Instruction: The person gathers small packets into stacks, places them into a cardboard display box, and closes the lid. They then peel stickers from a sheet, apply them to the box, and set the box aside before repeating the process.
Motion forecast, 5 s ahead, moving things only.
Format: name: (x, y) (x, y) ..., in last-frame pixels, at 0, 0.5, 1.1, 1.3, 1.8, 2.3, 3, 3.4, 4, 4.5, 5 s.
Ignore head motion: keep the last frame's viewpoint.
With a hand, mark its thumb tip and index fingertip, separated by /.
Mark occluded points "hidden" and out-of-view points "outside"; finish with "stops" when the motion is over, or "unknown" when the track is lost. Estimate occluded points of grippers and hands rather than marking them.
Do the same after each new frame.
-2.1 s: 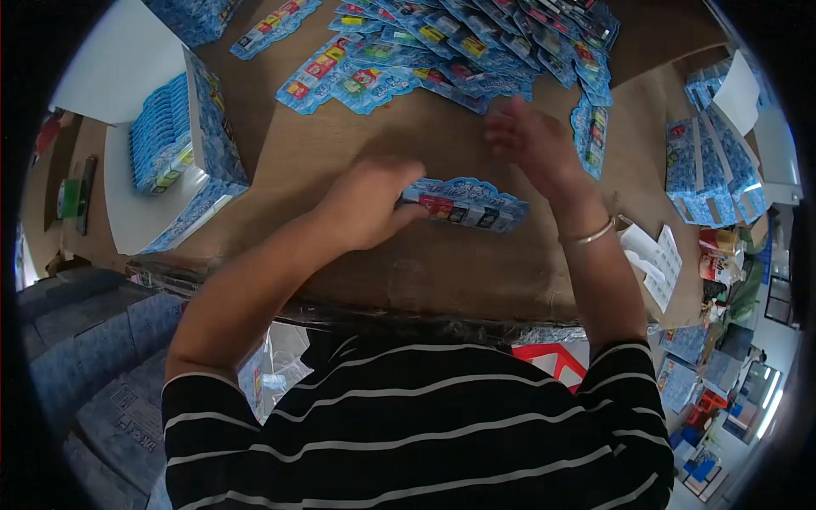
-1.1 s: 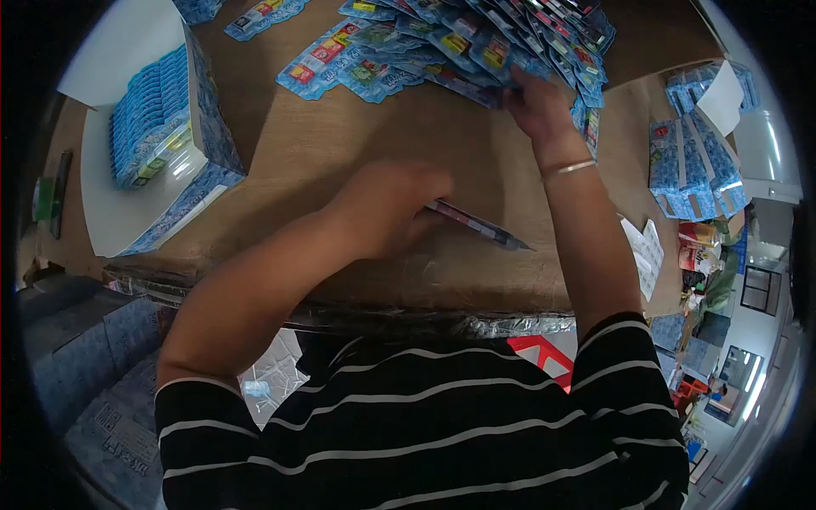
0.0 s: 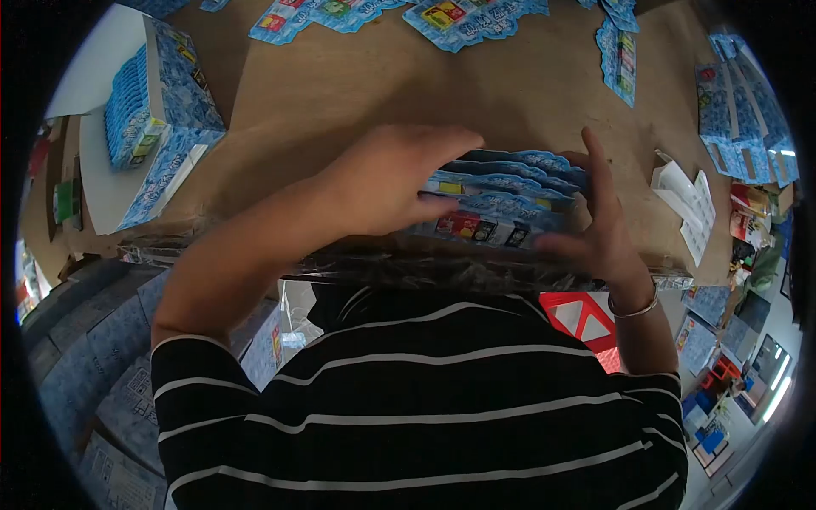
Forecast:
stack of blue candy packets: (500, 200) (470, 193) (475, 181) (470, 200) (462, 200) (459, 186) (465, 177) (403, 79) (476, 77) outside (182, 110)
left hand: (448, 206)/(473, 144) (414, 233)/(425, 140) (421, 225)/(423, 118) (431, 229)/(446, 149) (408, 227)/(405, 168) (409, 225)/(404, 154) (414, 220)/(391, 142) (365, 139)/(324, 63) (407, 145)/(390, 94) (120, 191)/(98, 105) (134, 183)/(116, 124)
right hand: (541, 235)/(579, 132) (525, 222)/(554, 120) (523, 224)/(540, 139) (519, 243)/(517, 167) (482, 6)/(487, 22) (546, 100)/(530, 78) (518, 234)/(526, 142) (435, 123)/(451, 11) (432, 119)/(450, 50) (328, 110)/(313, 1) (192, 191)/(144, 171)

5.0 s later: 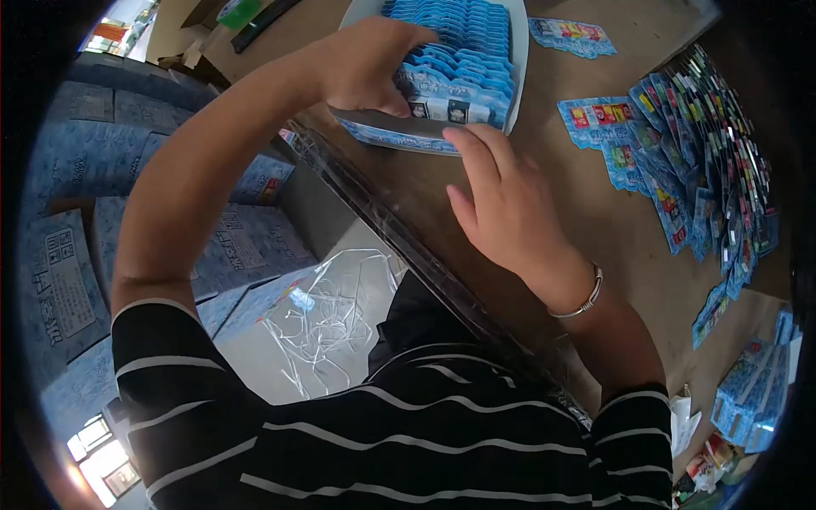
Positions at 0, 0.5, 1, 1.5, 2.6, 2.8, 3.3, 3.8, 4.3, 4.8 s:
stack of blue candy packets: (455, 87) (462, 89) (467, 102) (456, 97) (432, 111) stops
stack of blue candy packets: hidden hidden hidden hidden hidden hidden hidden (639, 261) (587, 264) (587, 291)
left hand: (392, 105)/(429, 40) (423, 109)/(447, 43) (431, 104)/(456, 38) (455, 95)/(483, 32) (522, 264)/(519, 258) (517, 265)/(513, 259) (522, 245)/(526, 238) (641, 276)/(638, 225) (581, 298)/(594, 256) (587, 319)/(599, 262)
right hand: (457, 188)/(453, 133) (453, 196)/(446, 140) (456, 194)/(449, 139) (578, 210)/(599, 168) (719, 247)/(707, 242) (716, 228)/(706, 222) (706, 203)/(702, 203) (618, 302)/(628, 278) (660, 218)/(692, 204) (646, 281)/(661, 256)

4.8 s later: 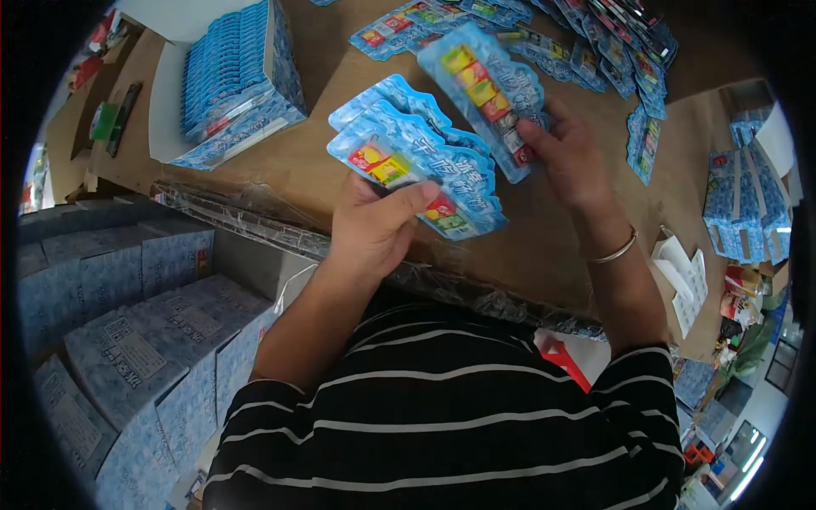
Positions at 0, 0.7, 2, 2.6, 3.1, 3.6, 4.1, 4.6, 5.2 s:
stack of blue candy packets: (416, 159) (429, 136) (108, 172) (229, 70) (271, 86) (239, 120) (294, 186) (305, 185) (305, 185)
blue cardboard display box: (229, 79) (229, 79) (229, 79) (291, 88) (268, 86) (251, 73) (320, 107) (314, 113) (311, 104)
left hand: (430, 184)/(417, 127) (373, 158)/(338, 83) (140, 188)/(124, 146) (195, 114)/(198, 90) (230, 117)/(242, 102) (166, 79)/(207, 75) (207, 107)/(210, 82) (234, 103)/(220, 67) (406, 128)/(374, 133)
right hand: (512, 125)/(521, 97) (472, 198)/(483, 130) outside outside outside outside/(267, 18) (367, 31)/outside (312, 82)/(344, 25) (379, 11)/outside

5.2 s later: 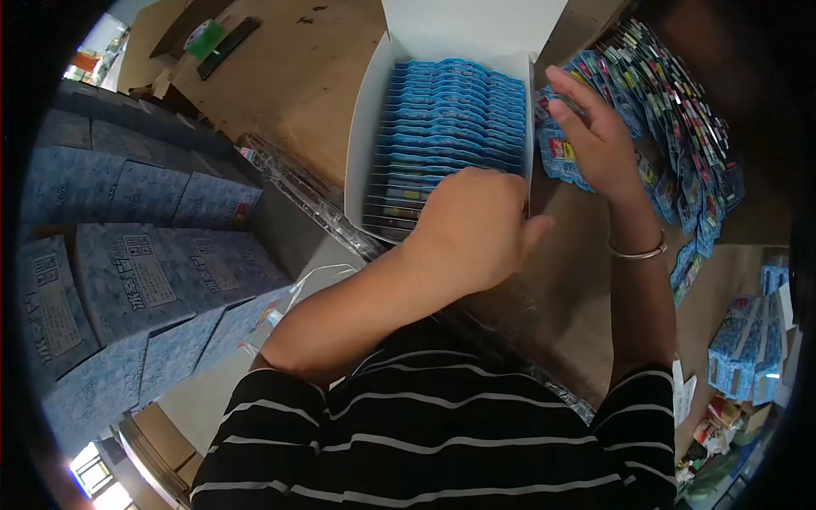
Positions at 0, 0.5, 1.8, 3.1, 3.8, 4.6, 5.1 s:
blue cardboard display box: (444, 143) (457, 152) (444, 168) (453, 145) (448, 151) (451, 155) (455, 139)
left hand: (543, 230)/(510, 215) (527, 234)/(502, 248) (384, 190)/(357, 123) (406, 51)/(392, 18) (409, 142)/(433, 95) (408, 246)/(417, 201) (407, 241)/(415, 198)
right hand: (551, 103)/(549, 71) (533, 160)/(534, 121) (358, 65)/(395, 72) (529, 59)/(527, 36) (503, 167)/(488, 121) (487, 247)/(486, 210) (490, 249)/(492, 214)

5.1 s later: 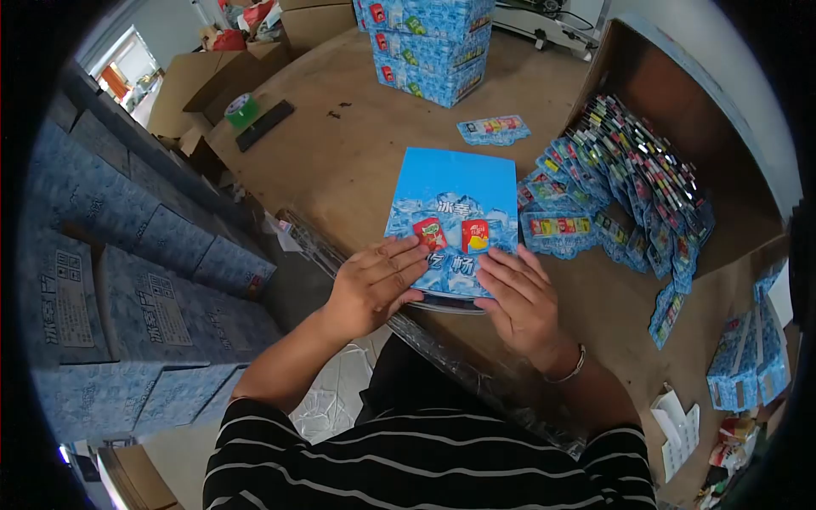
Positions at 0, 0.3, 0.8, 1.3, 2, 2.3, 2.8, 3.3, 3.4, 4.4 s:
blue cardboard display box: (454, 223) (454, 225) (473, 231) (458, 237) (453, 249) (452, 252) (446, 261) stops
left hand: (419, 299)/(426, 265) (414, 305)/(427, 276) (427, 290)/(437, 273) (432, 294)/(438, 272) (418, 295)/(426, 259) (420, 290)/(430, 261) (416, 274)/(432, 247) (409, 285)/(429, 252) (417, 284)/(433, 254) (427, 301)/(436, 274)
right hand: (481, 304)/(481, 275) (482, 313)/(480, 283) (488, 305)/(486, 283) (483, 305)/(484, 280) (490, 285)/(504, 239) (483, 297)/(492, 247) (481, 279)/(481, 249) (476, 300)/(490, 240) (479, 294)/(492, 238) (490, 301)/(483, 274)

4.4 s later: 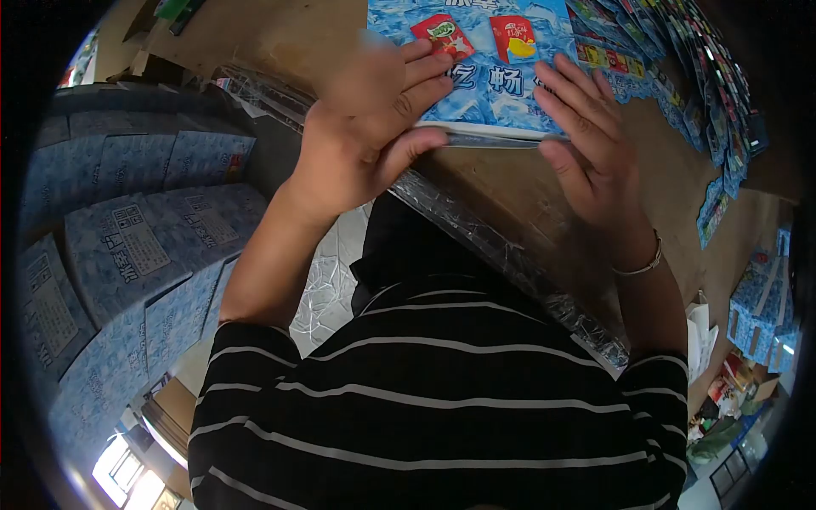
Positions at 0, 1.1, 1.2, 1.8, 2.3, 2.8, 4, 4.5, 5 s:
blue cardboard display box: (474, 57) (499, 52) (508, 55) (481, 72) stops
white sticker sheet: (697, 331) (700, 332) (699, 331) (598, 246) (521, 228) (460, 248) (445, 223) stops
round clear sticker: hidden hidden hidden (668, 230) (581, 191) hidden (483, 142) (481, 138) (482, 124)
left hand: (440, 133)/(454, 86) (501, 107)/(537, 66) (507, 113)/(545, 71) (643, 210)/(664, 179) (538, 173)/(552, 160) (468, 218)/(487, 204) (430, 185)/(418, 183) stops
right hand: (542, 137)/(532, 94) (712, 344)/(725, 337) (703, 346)/(716, 340) (667, 216)/(678, 199) (592, 192)/(603, 182) (573, 251)/(579, 242) (500, 142)/(496, 133) (496, 132)/(497, 113) (494, 112)/(497, 72)

